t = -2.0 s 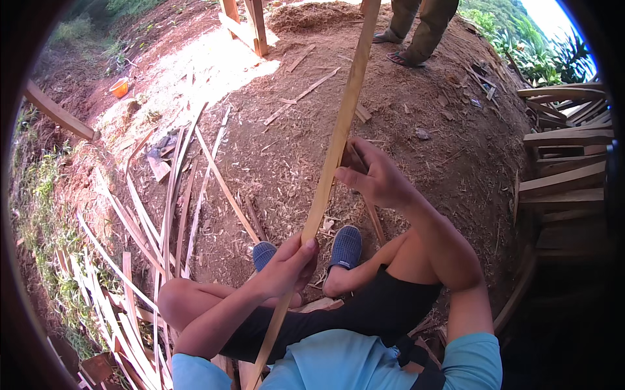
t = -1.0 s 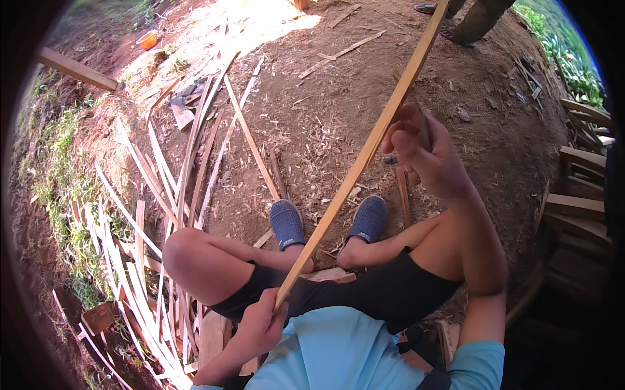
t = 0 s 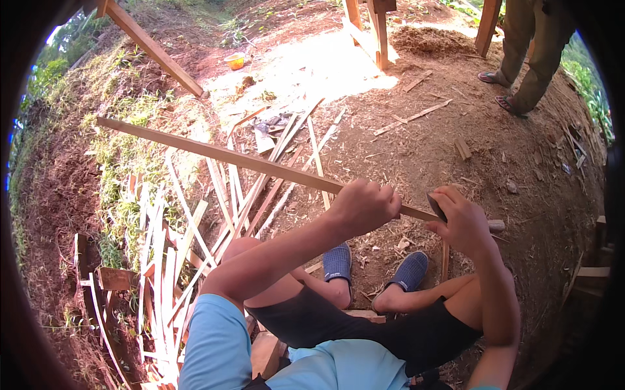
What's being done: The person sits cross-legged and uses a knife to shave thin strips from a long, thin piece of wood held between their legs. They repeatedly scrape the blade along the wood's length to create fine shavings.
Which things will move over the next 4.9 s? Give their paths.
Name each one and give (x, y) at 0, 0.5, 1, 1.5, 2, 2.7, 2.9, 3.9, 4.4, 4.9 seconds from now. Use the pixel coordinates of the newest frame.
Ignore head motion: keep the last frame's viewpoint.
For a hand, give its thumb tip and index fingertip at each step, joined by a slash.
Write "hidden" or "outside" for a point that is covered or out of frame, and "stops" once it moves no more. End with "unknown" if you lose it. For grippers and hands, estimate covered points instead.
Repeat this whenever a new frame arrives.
long thin wooden strip: (317, 182) (425, 197) (426, 149) (367, 191) (359, 210) (340, 211) (324, 216) (354, 226) (355, 234) (352, 237)
knife with wooden handle: (451, 212) (495, 185) (521, 160) (440, 245) (384, 261) (403, 254) (402, 249) (351, 302) (349, 309) (349, 311)
left hand: (394, 216)/(380, 203) (279, 208)/(261, 176) (288, 218)/(271, 220) (348, 260)/(360, 267) (325, 284)/(343, 294) (301, 272)/(320, 278) (291, 268)/(309, 273) (326, 289)/(336, 301) (325, 303)/(333, 310) (325, 303)/(331, 310)
right hand: (432, 219)/(437, 203) (494, 187)/(494, 178) (515, 160)/(522, 146) (451, 219)/(437, 212) (383, 261)/(377, 253) (410, 255)/(414, 247) (401, 261)/(403, 251) (351, 302)/(351, 305) (345, 302)/(345, 308) (341, 302)/(339, 310)

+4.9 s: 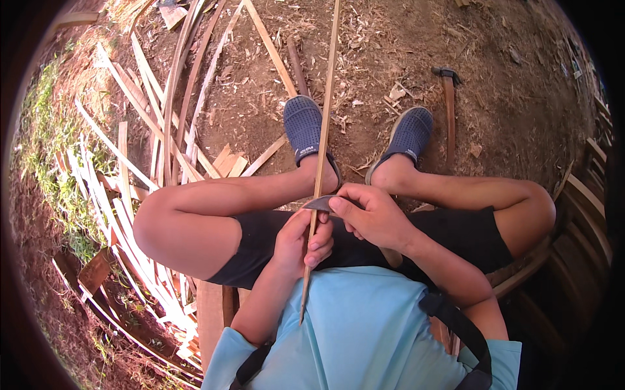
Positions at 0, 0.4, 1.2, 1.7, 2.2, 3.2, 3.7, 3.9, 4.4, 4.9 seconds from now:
long thin wooden strip: (329, 88) (327, 91) (330, 100) (339, 98) (329, 100) (345, 103) (354, 96) (345, 98) (336, 98) (334, 83)
knife with wooden handle: (350, 214) (350, 217) (350, 220) (365, 219) (358, 212) (389, 172) (387, 174) (377, 208) (365, 206) (364, 214)
left hand: (309, 207)/(322, 219) (312, 210)/(320, 221) (316, 212)/(325, 224) (320, 211)/(329, 224) (313, 205)/(325, 222) (321, 208)/(332, 226) (326, 209)/(335, 227) (323, 207)/(332, 225) (318, 208)/(327, 225) (313, 210)/(322, 227)
right hand: (334, 204)/(333, 215) (331, 204)/(331, 219) (327, 202)/(331, 219) (343, 197)/(347, 215) (338, 181)/(343, 200) (371, 143)/(367, 162) (369, 142)/(367, 161) (353, 185)/(356, 204) (344, 177)/(346, 196) (334, 193)/(337, 210)

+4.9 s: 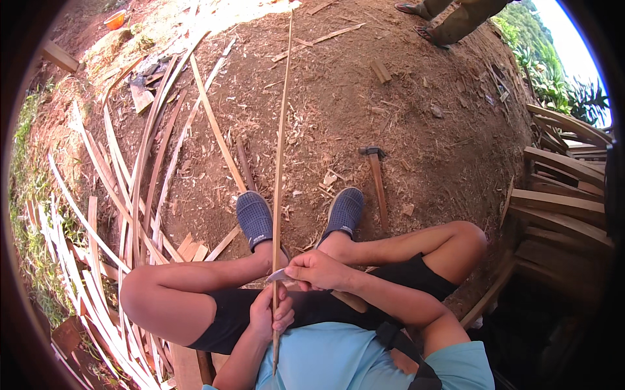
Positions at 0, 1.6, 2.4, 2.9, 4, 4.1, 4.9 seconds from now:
long thin wooden strip: (278, 180) (276, 190) (281, 186) (282, 190) (263, 204) (263, 205) (254, 191)
knife with wooden handle: (312, 283) (310, 288) (316, 285) (311, 284) (301, 294) (302, 293) (302, 289)
left hand: (271, 285)/(281, 297) (267, 281)/(277, 282) (273, 284)/(281, 289) (273, 282)/(281, 288) (250, 285)/(267, 308) (247, 282)/(263, 308) (234, 279)/(254, 296)
right hand: (286, 270)/(290, 283) (289, 270)/(289, 280) (293, 264)/(295, 275) (286, 266)/(289, 276) (276, 281)/(278, 290) (274, 278)/(276, 287) (282, 274)/(283, 285)

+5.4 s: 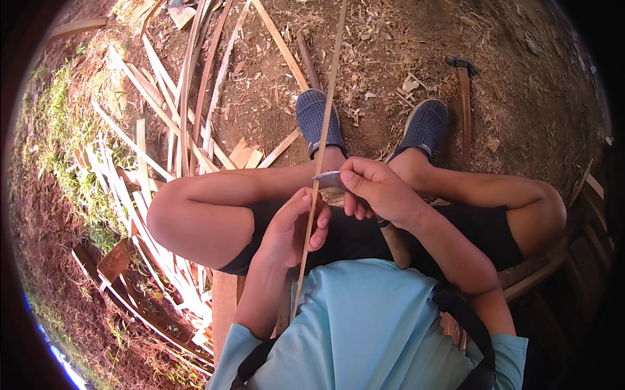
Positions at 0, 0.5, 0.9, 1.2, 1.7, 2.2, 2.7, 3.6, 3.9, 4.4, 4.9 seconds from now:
long thin wooden strip: (330, 93) (325, 98) (337, 101) (335, 103) (331, 101) (336, 106) (333, 108) (337, 113) (338, 101) (340, 97) (342, 96)
knife with wooden handle: (371, 203) (357, 218) (378, 167) (360, 224) (362, 215) (392, 189) (360, 233) (363, 234) (377, 202) (365, 217) (410, 152)
left hand: (301, 188)/(324, 196) (302, 188)/(326, 203) (315, 201)/(325, 213) (313, 199)/(330, 209) (312, 197)/(325, 209) (314, 196)/(326, 210) (310, 194)/(325, 210) (316, 196)/(330, 212) (316, 196)/(328, 211) (318, 199)/(327, 213) (319, 202)/(328, 217)
right hand: (340, 173)/(340, 190) (323, 194)/(326, 207) (359, 128)/(356, 144) (327, 200)/(330, 216) (327, 192)/(335, 209) (360, 150)/(362, 172) (329, 211)/(331, 226) (332, 211)/(335, 228) (347, 175)/(351, 194) (338, 186)/(343, 205) (397, 100)/(388, 119)

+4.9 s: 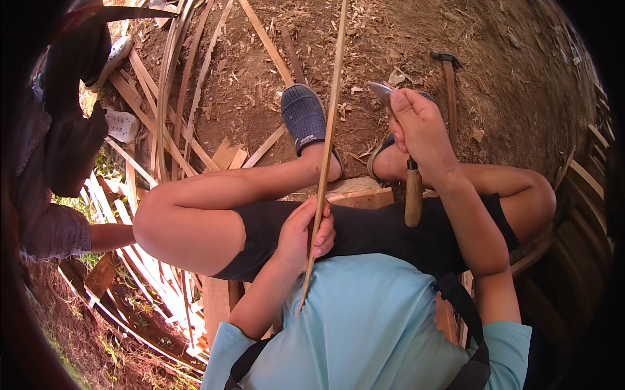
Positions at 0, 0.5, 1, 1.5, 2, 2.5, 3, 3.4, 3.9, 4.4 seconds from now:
long thin wooden strip: (335, 88) (332, 92) (341, 91) (338, 98) (342, 99) (343, 104) (356, 101) (360, 99) (364, 100) (366, 103)
knife with wooden handle: (408, 141) (361, 208) (374, 206) (367, 216) (392, 191) (375, 218) (404, 174) (378, 206) (386, 215) (397, 190)
left hand: (313, 197)/(324, 212) (313, 196)/(324, 211) (315, 194)/(329, 203) (317, 196)/(331, 199) (320, 196)/(330, 210) (322, 197)/(330, 210) (328, 201)/(334, 215) (332, 200)/(338, 210) (332, 198)/(339, 210) (333, 202)/(340, 215)
right hand: (394, 90)/(384, 110) (329, 181)/(335, 202) (343, 178)/(350, 201) (336, 189)/(340, 209) (364, 151)/(365, 174) (344, 189)/(349, 207) (380, 138)/(383, 161) (349, 181)/(355, 201) (359, 187)/(365, 208) (376, 151)/(378, 175)

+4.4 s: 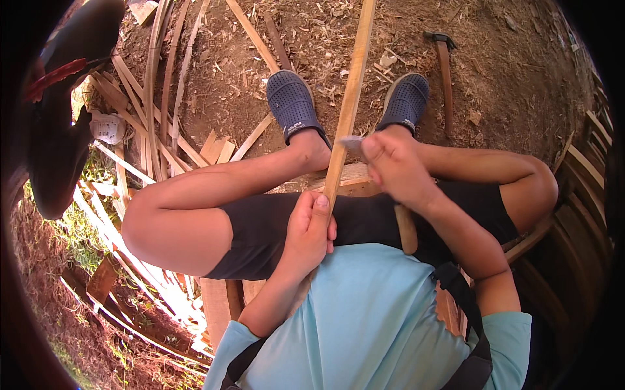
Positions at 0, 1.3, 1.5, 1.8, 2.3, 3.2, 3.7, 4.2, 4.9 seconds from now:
long thin wooden strip: (353, 88) (352, 99) (352, 97) (350, 100) (353, 97) (357, 98) (363, 98) (369, 99) (363, 96)
knife with wooden handle: (391, 180) (374, 219) (387, 176) (371, 225) (385, 214) (377, 223) (410, 169) (386, 200) (388, 208)
left hand: (322, 196)/(332, 208) (321, 206)/(330, 219) (322, 209)/(331, 218) (322, 206)/(330, 216) (320, 200)/(333, 214) (324, 201)/(340, 214) (326, 198)/(339, 217) (330, 199)/(344, 217) (326, 194)/(340, 213)
right hand: (366, 139)/(369, 164) (342, 193)/(348, 212) (367, 132)/(366, 155) (340, 200)/(346, 218) (350, 184)/(357, 206) (344, 198)/(354, 219) (388, 128)/(387, 153) (358, 166)/(363, 188) (359, 177)/(363, 199)

